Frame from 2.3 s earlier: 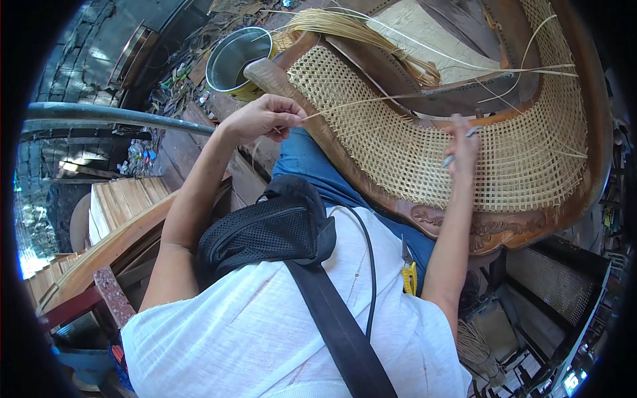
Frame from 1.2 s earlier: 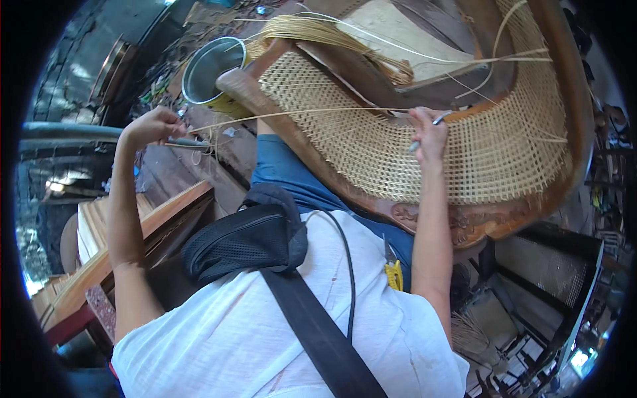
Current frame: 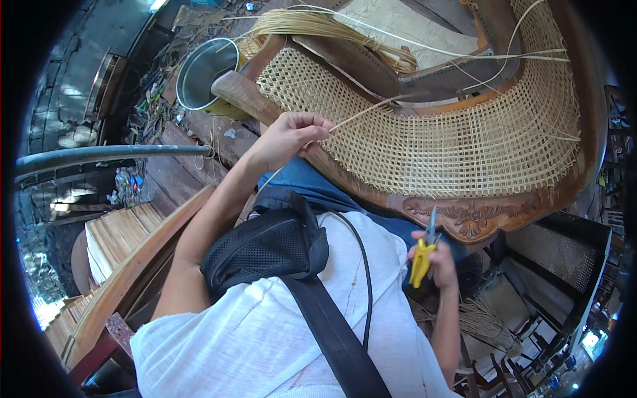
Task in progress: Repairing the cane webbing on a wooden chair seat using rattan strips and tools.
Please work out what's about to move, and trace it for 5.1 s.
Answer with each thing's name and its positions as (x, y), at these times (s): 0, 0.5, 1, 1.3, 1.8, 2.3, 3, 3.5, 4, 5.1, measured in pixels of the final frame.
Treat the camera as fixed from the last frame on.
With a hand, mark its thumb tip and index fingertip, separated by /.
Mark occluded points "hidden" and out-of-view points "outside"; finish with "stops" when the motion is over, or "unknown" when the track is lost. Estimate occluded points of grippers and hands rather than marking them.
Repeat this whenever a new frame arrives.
yellow-handled pliers: (424, 251) (333, 163) (348, 155) (407, 241) (410, 256) stops
small metal weaving tool: hidden hidden hidden hidden (431, 221) (390, 177) (289, 111) stops
single rattan strip: (336, 127) (290, 121) (302, 124) (274, 118) (272, 119) (157, 91) (255, 162) (255, 161) (253, 170) (251, 156)
left hand: (325, 132)/(332, 131) (282, 125)/(285, 127) (302, 130)/(302, 130) (271, 125)/(274, 126) (322, 135)/(322, 132) (144, 107)/(148, 99) (267, 103)/(264, 101) (267, 102)/(263, 102) (268, 102)/(263, 101) (278, 107)/(275, 105)
right hand: (430, 253)/(416, 234) (321, 167)/(318, 152) (335, 156)/(340, 152) (397, 240)/(411, 233) (421, 220)/(429, 208) (393, 180)/(389, 174) (302, 107)/(298, 106) (293, 111)/(299, 113) (294, 113)/(295, 114) (297, 112)/(301, 110)

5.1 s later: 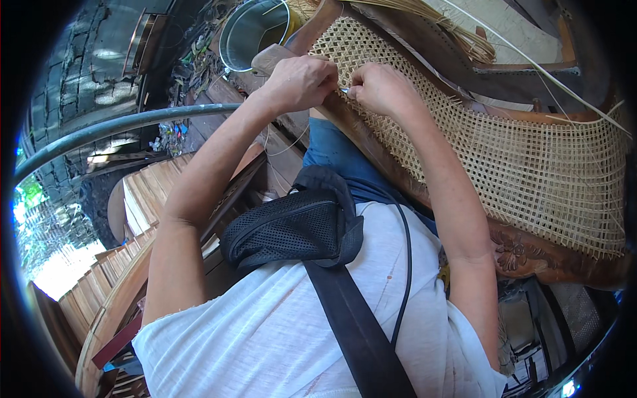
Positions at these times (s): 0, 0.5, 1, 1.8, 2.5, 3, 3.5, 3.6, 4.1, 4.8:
small metal weaving tool: (345, 91) (354, 86) (453, 65) (346, 86) (363, 81) (375, 78) (354, 83) (359, 84) hidden hidden
single rattan strip: (297, 137) (331, 91) (408, 64) (296, 126) (350, 85) (358, 66) (348, 80) (352, 81) (385, 73) (355, 75)
left hand: (331, 84)/(328, 81) (329, 87)/(324, 89) (391, 61)/(391, 65) (329, 74)/(322, 72) (336, 85)/(332, 84) (361, 60)/(354, 63) (344, 72)/(336, 71) (348, 76)/(338, 72) (361, 79)/(356, 71) (351, 69)/(339, 66)
right hand: (353, 91)/(359, 89) (344, 88)/(357, 91) (437, 61)/(439, 68) (363, 86)/(357, 82) (410, 81)/(426, 88) (379, 73)/(387, 79) (374, 83)/(370, 81) (378, 85)/(373, 85) (420, 71)/(436, 83) (382, 82)/(376, 79)

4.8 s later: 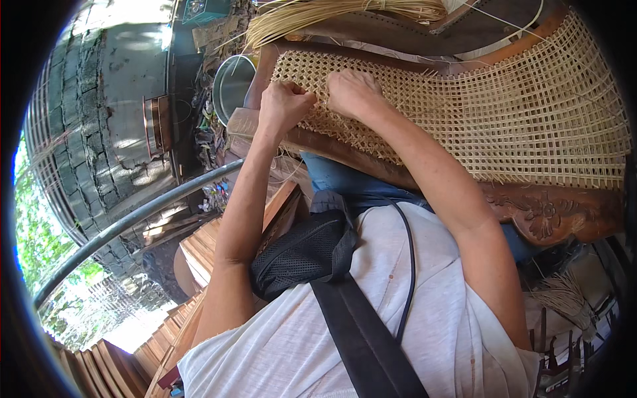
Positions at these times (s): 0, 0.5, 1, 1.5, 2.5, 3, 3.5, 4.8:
small metal weaving tool: hidden hidden (348, 84) (336, 97) (333, 81) hidden hidden (405, 105)
single rattan strip: (318, 99) (332, 100) (333, 84) (330, 98) (288, 128) (293, 132) (296, 131) (364, 64)
left hand: (310, 97)/(302, 98) (322, 102)/(318, 100) (331, 80)/(326, 86) (323, 91)/(317, 94) (278, 136)/(273, 133) (284, 134)/(279, 135) (288, 127)/(280, 131) (349, 53)/(357, 57)
right hand: (344, 94)/(341, 93) (344, 97)/(363, 92) (348, 84)/(362, 90) (355, 93)/(353, 95) (318, 90)/(329, 95) (361, 62)/(364, 54) (367, 59)/(369, 57) (397, 102)/(394, 101)

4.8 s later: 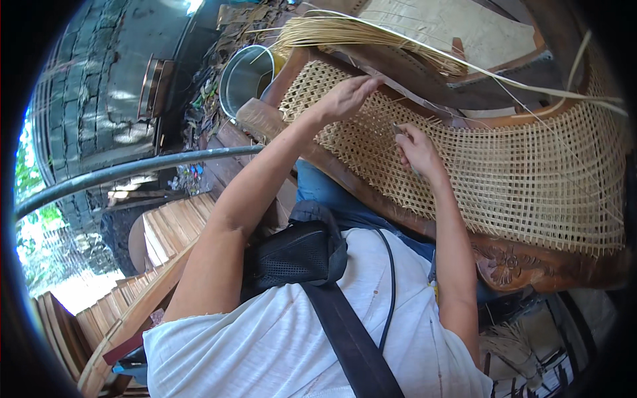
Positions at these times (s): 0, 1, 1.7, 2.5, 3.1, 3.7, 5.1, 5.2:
small metal weaving tool: (404, 142) (354, 113) (361, 112) (369, 112) hidden hidden (377, 110) (378, 110)
single rattan strip: (383, 96) (347, 111) (363, 111) (356, 105) (313, 126) (271, 149) hidden hidden
left hand: (375, 82)/(379, 87) (341, 105)/(337, 102) (346, 113)/(341, 111) (352, 99)/(344, 99) (343, 106)/(333, 100) (343, 115)/(341, 111) (361, 101)/(350, 95) (362, 105)/(351, 97)
right hand: (399, 138)/(395, 136) (367, 110)/(365, 107) (388, 104)/(406, 104) (381, 113)/(382, 115) (368, 107)/(375, 100) (402, 91)/(418, 103) (378, 110)/(386, 105) (378, 109)/(383, 103)

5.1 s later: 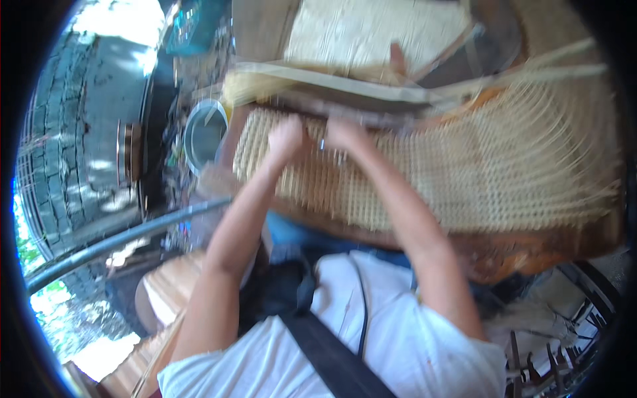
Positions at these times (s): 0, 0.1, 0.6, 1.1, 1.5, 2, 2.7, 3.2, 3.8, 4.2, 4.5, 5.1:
small metal weaving tool: (324, 144) (325, 144) (329, 141) (333, 138) (323, 142) (330, 136) (340, 128) (340, 129) (339, 130) (339, 130) hidden hidden
single rattan strip: hidden hidden (242, 207) (315, 130) (320, 139) (239, 206) (236, 201) (314, 132) (334, 126) (235, 201) (232, 207) (286, 163)
left hand: (308, 141)/(297, 137) (309, 144)/(298, 139) (308, 153)/(305, 154) (312, 133)/(304, 132) (310, 135)/(301, 139) (322, 142)/(308, 141) (328, 121)/(325, 126) (316, 133)/(309, 138) (318, 137)/(315, 134) (326, 124)/(322, 127) (322, 131)/(318, 132) (332, 133)/(325, 128)
right hand: (325, 144)/(332, 136) (325, 143)/(330, 136) (353, 119)/(367, 105) (336, 137)/(340, 136) (333, 140)/(333, 138) (328, 139)/(336, 130) (346, 131)/(348, 128) (331, 131)/(329, 125) (347, 122)/(361, 116) (344, 128)/(347, 125) (338, 126)/(335, 125) (338, 132)/(341, 124)

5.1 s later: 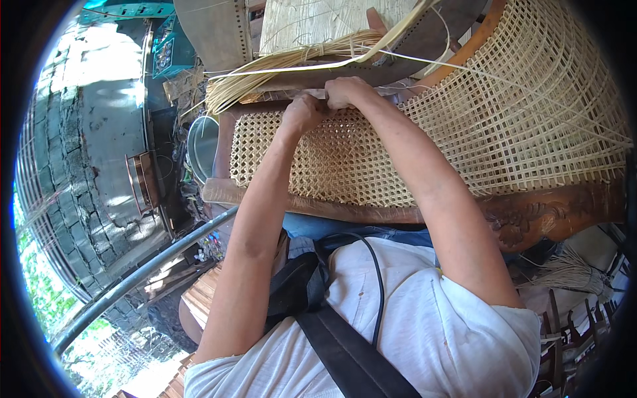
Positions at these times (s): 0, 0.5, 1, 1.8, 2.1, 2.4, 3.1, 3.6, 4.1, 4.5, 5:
yellow-handled pliers: (442, 268) (442, 268) (442, 289) (417, 186) (367, 125) (368, 124) (354, 129) (352, 128) (384, 167) (358, 209) (294, 222)
small metal weaving tool: hidden hidden (391, 155) (305, 72) (311, 85) (328, 93) (326, 95) (326, 95) (327, 105) (227, 169) (256, 178)
single rattan strip: (289, 153) (331, 105) (246, 206) (245, 215) (245, 217) (252, 211) (251, 206) (253, 202) (258, 202) (266, 172) (277, 166)
left hand: (329, 113)/(321, 110) (320, 122)/(319, 112) (402, 168)/(409, 171) (317, 81)/(308, 83) (316, 93)/(310, 102) (328, 101)/(319, 103) (327, 106)/(317, 106) (327, 106)/(321, 105) (329, 115)/(323, 111) (236, 174)/(236, 169) (258, 187)/(251, 185)
right hand: (334, 111)/(336, 102) (353, 98)/(362, 99) (437, 235)/(442, 226) (402, 165)/(407, 172) (359, 122)/(355, 117) (357, 120)/(358, 116) (346, 121)/(340, 119) (340, 121)/(328, 107) (370, 153)/(370, 147) (348, 189)/(348, 185) (281, 201)/(286, 202)

